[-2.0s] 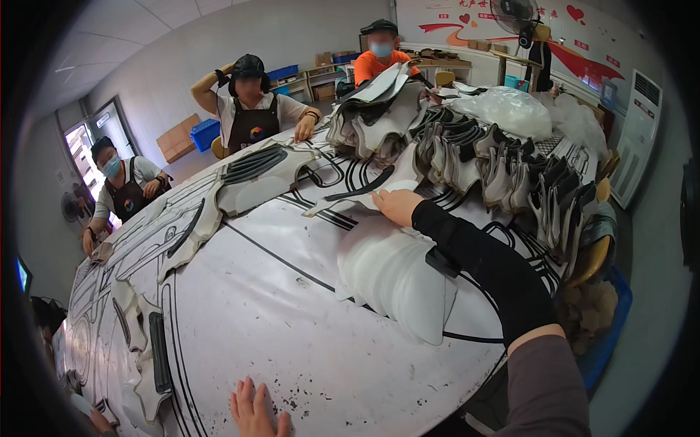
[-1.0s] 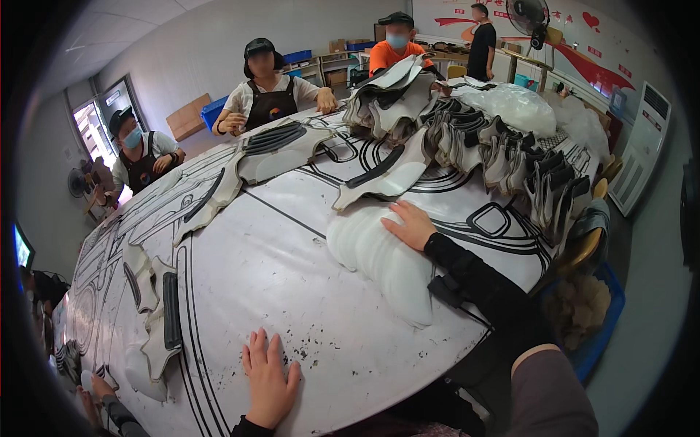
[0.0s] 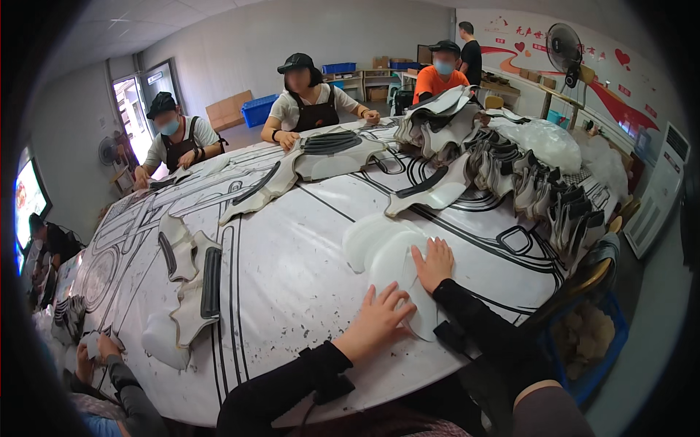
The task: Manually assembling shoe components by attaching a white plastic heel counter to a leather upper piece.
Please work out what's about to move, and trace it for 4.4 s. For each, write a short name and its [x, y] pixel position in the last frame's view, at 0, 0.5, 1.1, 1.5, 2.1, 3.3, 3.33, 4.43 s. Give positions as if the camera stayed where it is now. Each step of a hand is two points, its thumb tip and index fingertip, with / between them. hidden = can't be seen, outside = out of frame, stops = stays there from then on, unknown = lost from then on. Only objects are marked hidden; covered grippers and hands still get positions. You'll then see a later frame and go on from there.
grey leather upper with black collar: [199, 291] [199, 291] [199, 291] [199, 291] [199, 291] [189, 289] [187, 290] [312, 357]
white plastic heel counter: hidden hidden hidden [369, 251] [394, 226] [392, 240] stops
stack of white heel counters: [392, 265] [388, 266] [389, 246] [397, 257] stops
left hand: [405, 330]/[412, 307] [343, 321]/[352, 301] [332, 319]/[331, 305] [330, 315]/[329, 304] [235, 284]/[227, 275] [188, 305]/[193, 293] [191, 306]/[196, 295] [314, 433]/[345, 425]
right hand: [411, 250]/[429, 239] [418, 297]/[417, 258] [391, 262]/[404, 227] [377, 284]/[369, 264] [435, 227]/[423, 237] [424, 235]/[413, 228] [423, 235]/[412, 228] [416, 244]/[408, 234]

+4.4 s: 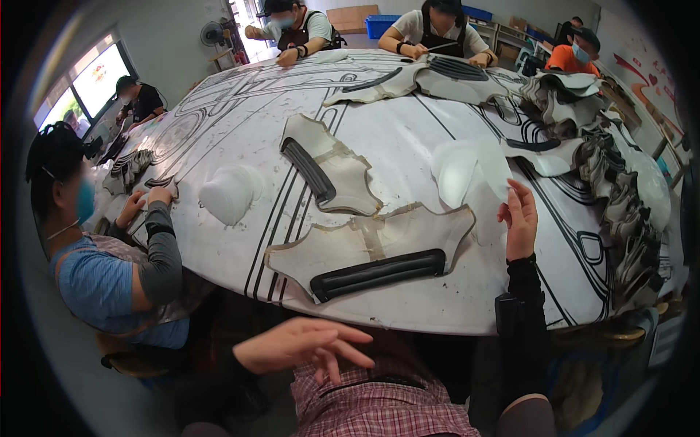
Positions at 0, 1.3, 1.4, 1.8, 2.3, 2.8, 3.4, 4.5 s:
grey leather upper with black collar: [372, 251] [412, 306] [412, 302] [413, 302] [415, 288] [414, 290] [414, 288] [408, 290]
white plastic heel counter: [492, 177] [435, 236] [435, 243] [413, 297] [411, 302] [410, 298] [409, 297] [414, 302]
left hand: [331, 331]/[363, 338] [356, 271]/[354, 261] [360, 266]/[356, 261] [343, 276]/[346, 264] [343, 276]/[353, 267] [340, 283]/[353, 272] [339, 285]/[352, 272] [341, 288]/[357, 272]
right hand: [513, 193]/[508, 181] [492, 250]/[487, 260] [488, 257]/[483, 269] [473, 281]/[471, 291] [467, 281]/[465, 294] [465, 282]/[464, 294] [463, 282]/[461, 294] [469, 280]/[469, 293]

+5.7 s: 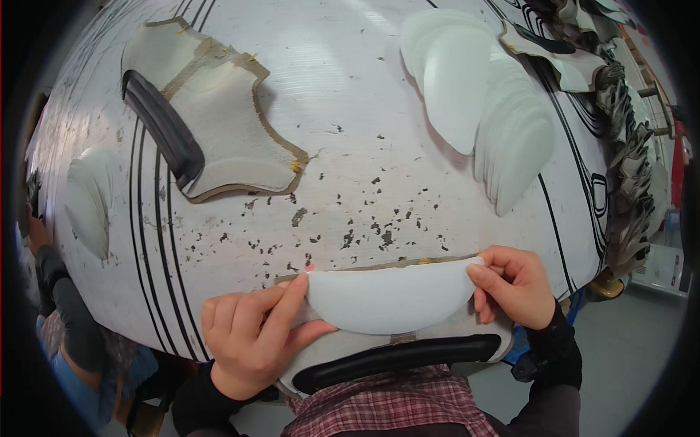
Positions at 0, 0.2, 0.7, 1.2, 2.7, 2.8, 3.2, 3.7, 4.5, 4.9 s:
grey leather upper with black collar: [396, 333] [396, 333] [398, 334] [400, 333] [395, 346] [395, 347] [397, 355] [394, 358] [407, 369] [409, 377]
white plastic heel counter: [389, 299] [387, 301] [386, 301] [384, 297] [396, 325] [396, 326] [398, 335] [394, 341] [395, 352] [400, 362]
left hand: [328, 323]/[299, 280] [324, 325]/[296, 277] [321, 330]/[295, 277] [318, 330]/[294, 274] [369, 342]/[362, 300] [372, 340]/[367, 301] [389, 344]/[396, 318] [378, 351]/[371, 326] [354, 356]/[336, 333] [372, 370]/[354, 366]
right hand: [474, 267]/[469, 282] [470, 268]/[465, 284] [461, 277]/[478, 279] [455, 276]/[481, 276] [431, 319]/[450, 288] [428, 318]/[445, 288] [416, 331]/[422, 304] [418, 344]/[421, 311] [424, 356]/[430, 327] [414, 360]/[421, 316]

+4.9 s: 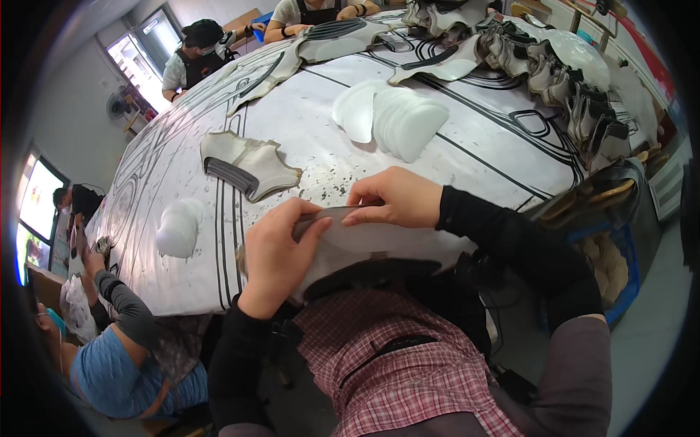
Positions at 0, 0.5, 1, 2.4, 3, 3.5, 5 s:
grey leather upper with black collar: [366, 255] [339, 247] [343, 238] [347, 273] [353, 242] [330, 238] [371, 307]
white plastic heel counter: [348, 232] [330, 221] [336, 212] [334, 244] hidden hidden hidden
left hand: [323, 222]/[311, 215] [285, 212]/[272, 202] [278, 207]/[267, 198] [359, 303]/[326, 177] [353, 239]/[305, 171] [289, 187]/[277, 145] [303, 209]/[321, 177]
right hand: [352, 225]/[358, 211] [387, 220]/[393, 199] [403, 152]/[396, 191] [335, 220]/[352, 188] [335, 200]/[346, 172] [348, 205]/[351, 196] [356, 184]/[370, 249]

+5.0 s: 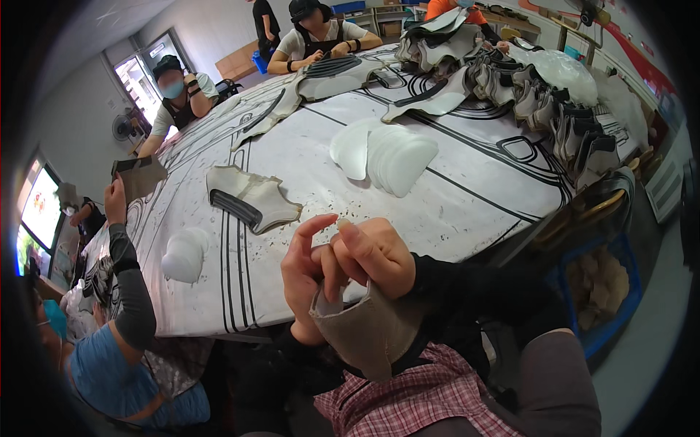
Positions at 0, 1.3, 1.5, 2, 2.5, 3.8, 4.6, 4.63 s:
grey leather upper with black collar: [370, 330] [437, 102] stops
grey leather upper with black collar: [249, 199] [255, 203] [254, 203] [265, 189] [268, 181] [264, 183] stops
left hand: [309, 238]/[325, 212] [225, 210]/[219, 205] [233, 209]/[229, 200] [235, 208]/[234, 201] [291, 215]/[282, 192] [302, 216]/[296, 197] [308, 223]/[299, 205] [309, 224]/[300, 205]
right hand: [354, 218]/[367, 274] [448, 132]/[441, 119] [392, 169]/[385, 159] [376, 183]/[369, 159] [378, 181]/[367, 166] [382, 174]/[369, 160] [376, 179]/[373, 154] [376, 180]/[374, 154]

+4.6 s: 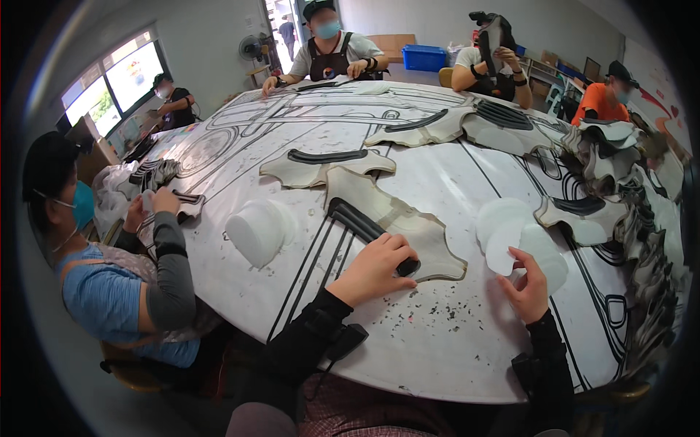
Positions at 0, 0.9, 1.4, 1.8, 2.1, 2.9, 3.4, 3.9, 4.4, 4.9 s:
grey leather upper with black collar: [392, 224] [394, 228] [402, 240] [418, 277] [417, 281] [429, 357] [443, 366] [442, 377] stops
white plastic heel counter: [502, 247] [499, 243] [498, 243] [498, 242] [514, 237] [511, 290] [478, 319] [441, 362] stops
left hand: [413, 284]/[415, 260] [408, 283]/[405, 273] [424, 294]/[418, 287] [424, 342]/[439, 327] [432, 338]/[443, 321] [452, 396]/[471, 378] [403, 325]/[408, 295] [380, 344]/[394, 321] [377, 347]/[394, 330] [381, 345]/[393, 332]
right hand: [501, 279]/[513, 250] [492, 281]/[505, 253] [493, 280]/[502, 256] [494, 280]/[503, 256] [516, 269]/[523, 243] [521, 349]/[517, 340] [526, 333]/[518, 332] [492, 354]/[490, 364] stops

